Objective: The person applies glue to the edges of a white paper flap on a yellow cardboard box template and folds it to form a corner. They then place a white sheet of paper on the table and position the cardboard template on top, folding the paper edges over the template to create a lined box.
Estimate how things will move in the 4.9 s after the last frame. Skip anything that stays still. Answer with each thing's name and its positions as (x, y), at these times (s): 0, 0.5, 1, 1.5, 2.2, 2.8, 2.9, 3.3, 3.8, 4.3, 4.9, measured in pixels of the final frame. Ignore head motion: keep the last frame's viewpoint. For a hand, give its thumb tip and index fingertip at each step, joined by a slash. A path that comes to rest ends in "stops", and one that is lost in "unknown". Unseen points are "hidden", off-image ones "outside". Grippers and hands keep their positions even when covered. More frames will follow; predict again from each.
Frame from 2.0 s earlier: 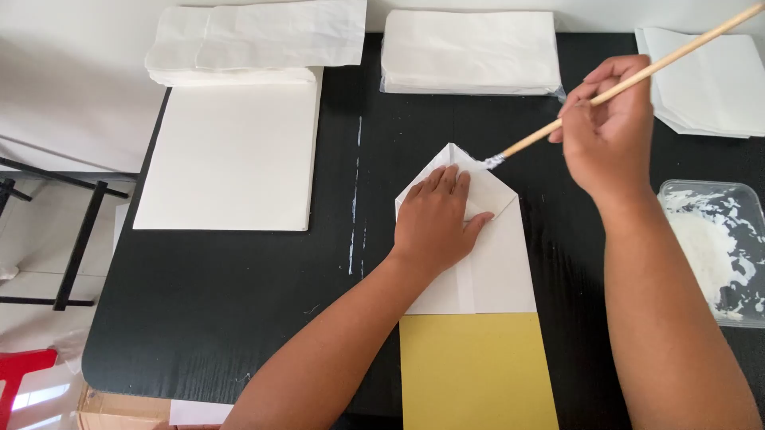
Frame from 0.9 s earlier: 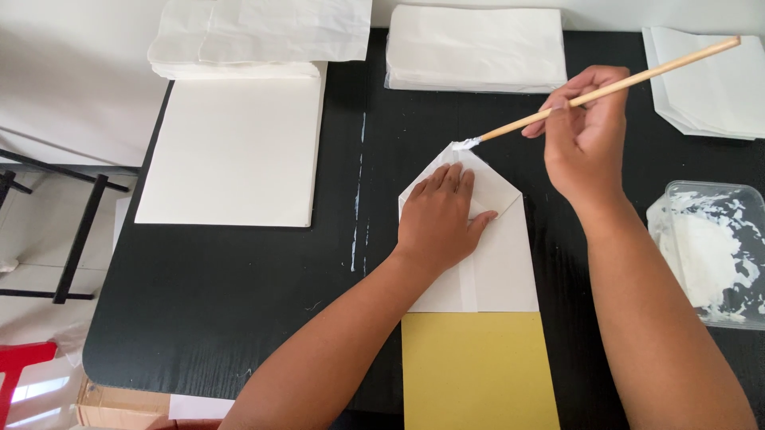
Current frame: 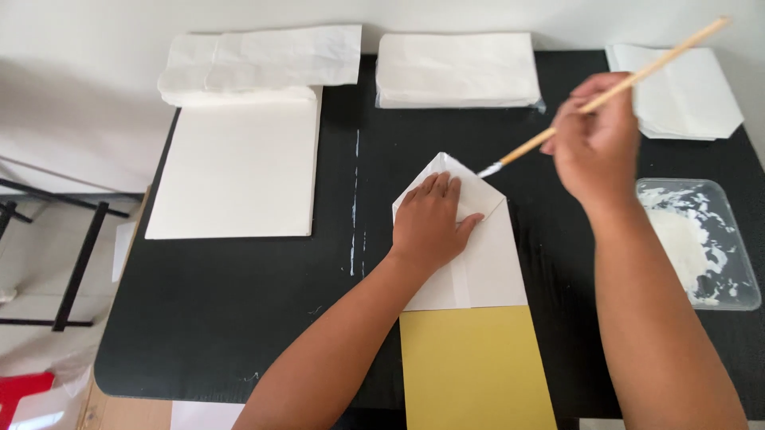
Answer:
wooden glue brush: (605, 97) outside outside (730, 294) (691, 261) stops
white paper sleeve on yellow cardboard template: (464, 290) (464, 290) (464, 290) (462, 292) (461, 305) (460, 308) (458, 310) stops
left hand: (478, 217)/(454, 178) (479, 216)/(460, 186) (491, 206)/(479, 186) (423, 189)/(416, 180) (425, 231)/(428, 222) (425, 228)/(423, 199) (426, 229)/(418, 187) (427, 234)/(420, 174) (434, 237)/(436, 166) (437, 230)/(447, 185) (453, 199)/(454, 157)
right hand: (572, 109)/(579, 97) outside outside (721, 300)/(734, 294) (455, 225)/(470, 185) (446, 229)/(463, 187) (447, 230)/(464, 189) (454, 236)/(471, 196) (456, 230)/(464, 198) (460, 222)/(459, 193) (460, 196)/(468, 174)

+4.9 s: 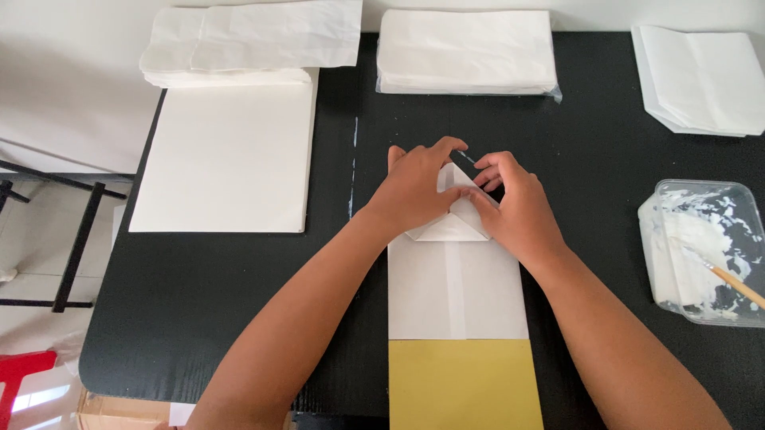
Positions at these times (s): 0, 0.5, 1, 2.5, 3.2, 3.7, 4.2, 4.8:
white paper sleeve on yellow cardboard template: (458, 318) (458, 319) (460, 314) (460, 307) (459, 306) stops
left hand: (460, 196)/(463, 151) (454, 193)/(471, 147) (439, 209)/(462, 159) (442, 241)/(449, 204) (445, 242)/(448, 163) (443, 242)/(439, 149) (443, 243)/(437, 151) (441, 237)/(444, 165)
right hand: (468, 193)/(478, 170) (476, 197)/(485, 171) (462, 228)/(477, 178) (460, 234)/(463, 195) (458, 192)/(453, 174) (455, 189)/(461, 159) (460, 183)/(464, 156) (460, 203)/(459, 172)

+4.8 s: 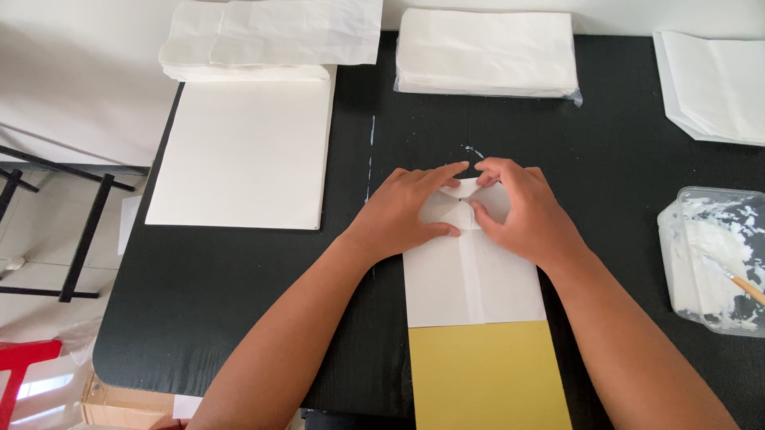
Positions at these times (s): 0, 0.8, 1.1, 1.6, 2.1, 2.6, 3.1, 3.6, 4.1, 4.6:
left hand: (458, 239)/(463, 167) (455, 235)/(465, 174) (457, 227)/(468, 169) (442, 202)/(468, 167) (443, 180)/(465, 151) (459, 189)/(475, 147) (462, 187)/(477, 142) (460, 182)/(475, 141) (461, 197)/(485, 150) (453, 235)/(467, 180)
right hand: (477, 205)/(478, 174) (479, 225)/(470, 199) (477, 214)/(469, 195) (476, 206)/(472, 187) (483, 183)/(481, 159) (484, 184)/(484, 159) (473, 211)/(488, 169) (474, 209)/(490, 165) (473, 210)/(487, 170) (471, 220)/(479, 183)

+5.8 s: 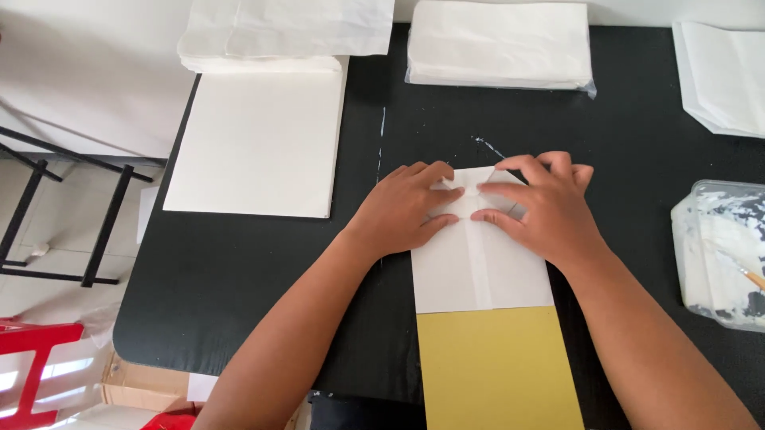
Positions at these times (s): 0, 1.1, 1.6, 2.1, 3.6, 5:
left hand: (455, 222)/(456, 199) (451, 220)/(448, 181) (455, 221)/(456, 169) (459, 221)/(471, 179) (458, 225)/(452, 138) (458, 220)/(465, 196)
right hand: (480, 213)/(484, 190) (506, 186)/(510, 165) unknown

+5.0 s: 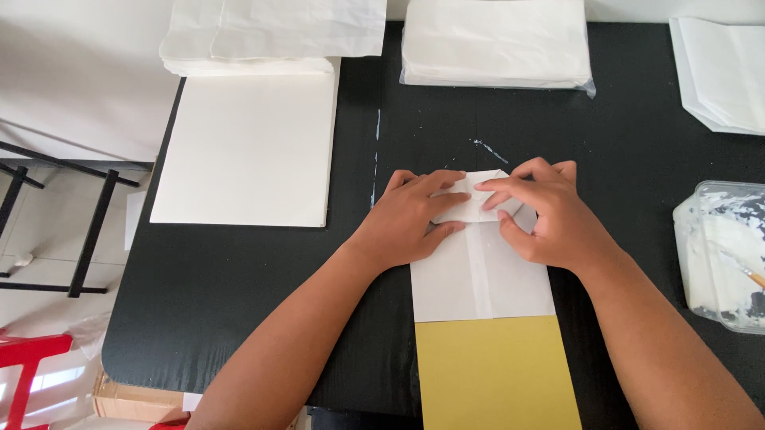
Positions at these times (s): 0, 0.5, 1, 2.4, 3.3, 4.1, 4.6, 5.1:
left hand: (462, 226)/(467, 200) (461, 227)/(464, 202) (462, 225)/(464, 209) (458, 225)/(461, 205) (453, 230)/(448, 169) (449, 222)/(445, 179) (457, 227)/(457, 205) (457, 223)/(457, 204)
right hand: (505, 215)/(479, 191) (506, 218)/(478, 192) (506, 219)/(486, 204) (517, 200)/(498, 178) (487, 223)/(482, 204) (486, 223)/(481, 201) (486, 223)/(478, 194) (499, 216)/(500, 208)

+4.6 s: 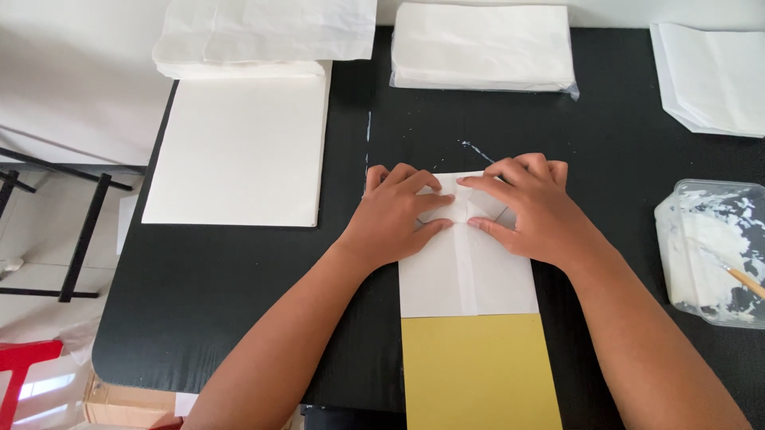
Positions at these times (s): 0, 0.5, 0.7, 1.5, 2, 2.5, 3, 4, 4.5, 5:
white paper sleeve on yellow cardboard template: (470, 296) (469, 296) (469, 296) (466, 298) (467, 298) (464, 297) (468, 299) (467, 299) (467, 298) (468, 278)
left hand: (447, 226)/(447, 205) (446, 222)/(446, 204) (446, 223)/(447, 205) (448, 223)/(449, 204) (448, 225)/(450, 204) (444, 237)/(437, 195) (453, 232)/(453, 189) (444, 219)/(466, 202) (452, 227)/(462, 188) (438, 181)/(435, 142)
right hand: (475, 222)/(467, 193) (487, 216)/(488, 208) (477, 227)/(470, 209) (510, 189)/(505, 167) (487, 215)/(478, 190) (478, 221)/(470, 208) (477, 223)/(470, 206) (497, 206)/(487, 184) (476, 229)/(473, 208) (478, 187)/(485, 161)

